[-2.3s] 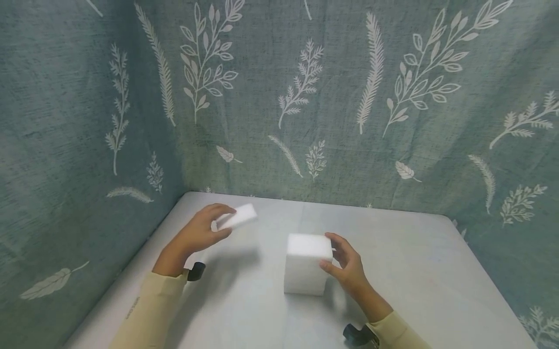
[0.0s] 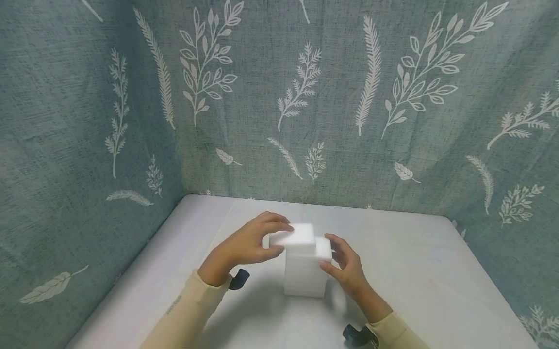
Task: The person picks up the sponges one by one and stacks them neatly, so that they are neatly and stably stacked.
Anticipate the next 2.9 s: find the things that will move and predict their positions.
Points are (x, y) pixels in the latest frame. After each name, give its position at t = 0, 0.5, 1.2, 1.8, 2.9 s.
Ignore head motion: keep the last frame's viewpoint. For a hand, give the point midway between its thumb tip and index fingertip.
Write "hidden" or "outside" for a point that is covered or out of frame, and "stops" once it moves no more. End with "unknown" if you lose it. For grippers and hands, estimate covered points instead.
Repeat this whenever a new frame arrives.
white rectangular sponge: (293, 237) (301, 239) (308, 243) stops
left hand: (279, 238) (288, 241) (296, 244) stops

